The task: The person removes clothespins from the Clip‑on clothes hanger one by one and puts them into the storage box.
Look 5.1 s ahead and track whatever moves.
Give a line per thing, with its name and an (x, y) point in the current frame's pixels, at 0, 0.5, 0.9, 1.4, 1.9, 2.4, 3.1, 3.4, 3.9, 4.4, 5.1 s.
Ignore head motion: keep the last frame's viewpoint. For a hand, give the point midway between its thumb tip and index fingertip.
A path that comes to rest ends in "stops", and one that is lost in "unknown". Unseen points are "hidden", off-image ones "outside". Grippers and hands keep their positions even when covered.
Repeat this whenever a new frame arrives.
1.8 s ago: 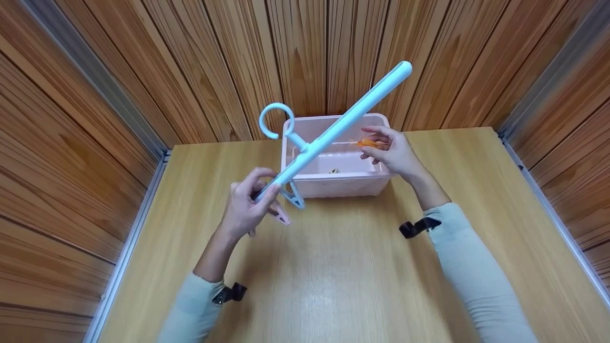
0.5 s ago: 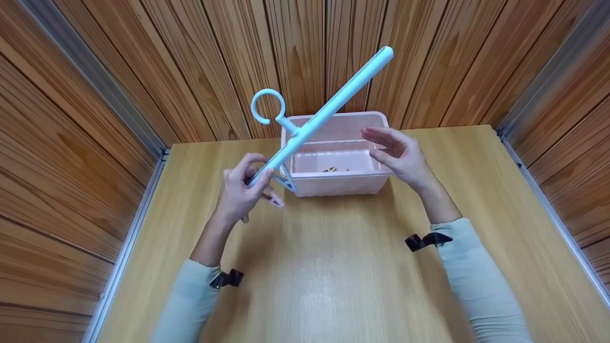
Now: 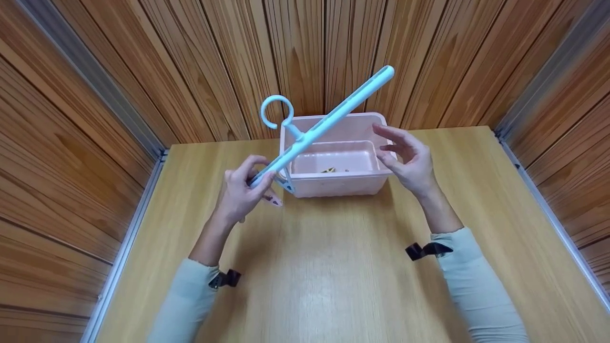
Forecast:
light blue clip-on hanger: (306, 140) (312, 148) (315, 158) (325, 171) (331, 182) (336, 187) (338, 187) (338, 185) (346, 178) (350, 173) (356, 169)
pink clothespin: (242, 219) hidden hidden hidden hidden hidden hidden hidden hidden (263, 178) (267, 174)
pink clothespin: (274, 198) (272, 198) (270, 201) (276, 203) (282, 206) (288, 208) (290, 200) (290, 197) (291, 191) (293, 184) (296, 176)
left hand: (277, 170) (279, 172) (283, 176) (290, 184) (295, 189) (299, 191) (299, 190) (297, 189) (287, 175) (274, 164) (281, 170)
right hand: (382, 143) (391, 136) (388, 140) (380, 151) (365, 170) (364, 183) (371, 184) (371, 184) (377, 180) (381, 177) (386, 175)

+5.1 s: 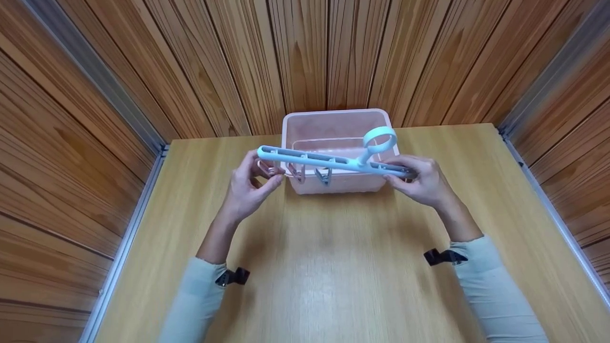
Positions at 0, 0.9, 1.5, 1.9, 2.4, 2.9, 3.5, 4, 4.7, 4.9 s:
light blue clip-on hanger: (358, 166) (357, 166) (354, 169) (353, 169) (357, 169) (357, 168) (362, 166) (366, 159) stops
pink clothespin: (269, 171) (255, 167) (253, 167) (253, 166) (255, 161) (254, 162) (255, 162) (266, 159) (284, 131) (292, 128)
pink clothespin: (297, 172) (298, 175) (296, 182) (295, 183) (299, 181) (299, 181) (302, 176) (305, 166) stops
left hand: (283, 167) (273, 166) (266, 162) (264, 161) (264, 159) (263, 155) (267, 157) (278, 156) (299, 135) (303, 130)
right hand: (389, 172) (390, 173) (388, 176) (386, 178) (389, 177) (390, 177) (394, 173) (398, 168) stops

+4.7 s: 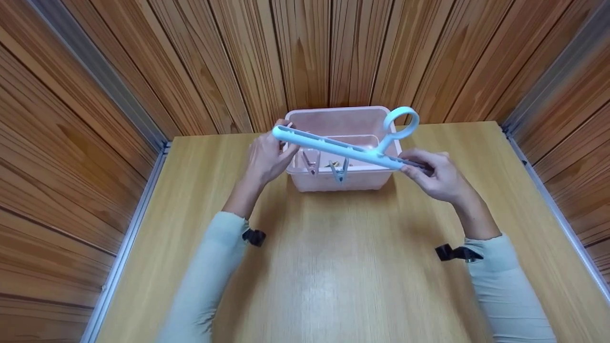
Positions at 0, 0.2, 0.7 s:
pink clothespin: (287, 130) (294, 126) (304, 127)
left hand: (302, 133) (306, 129) (315, 131)

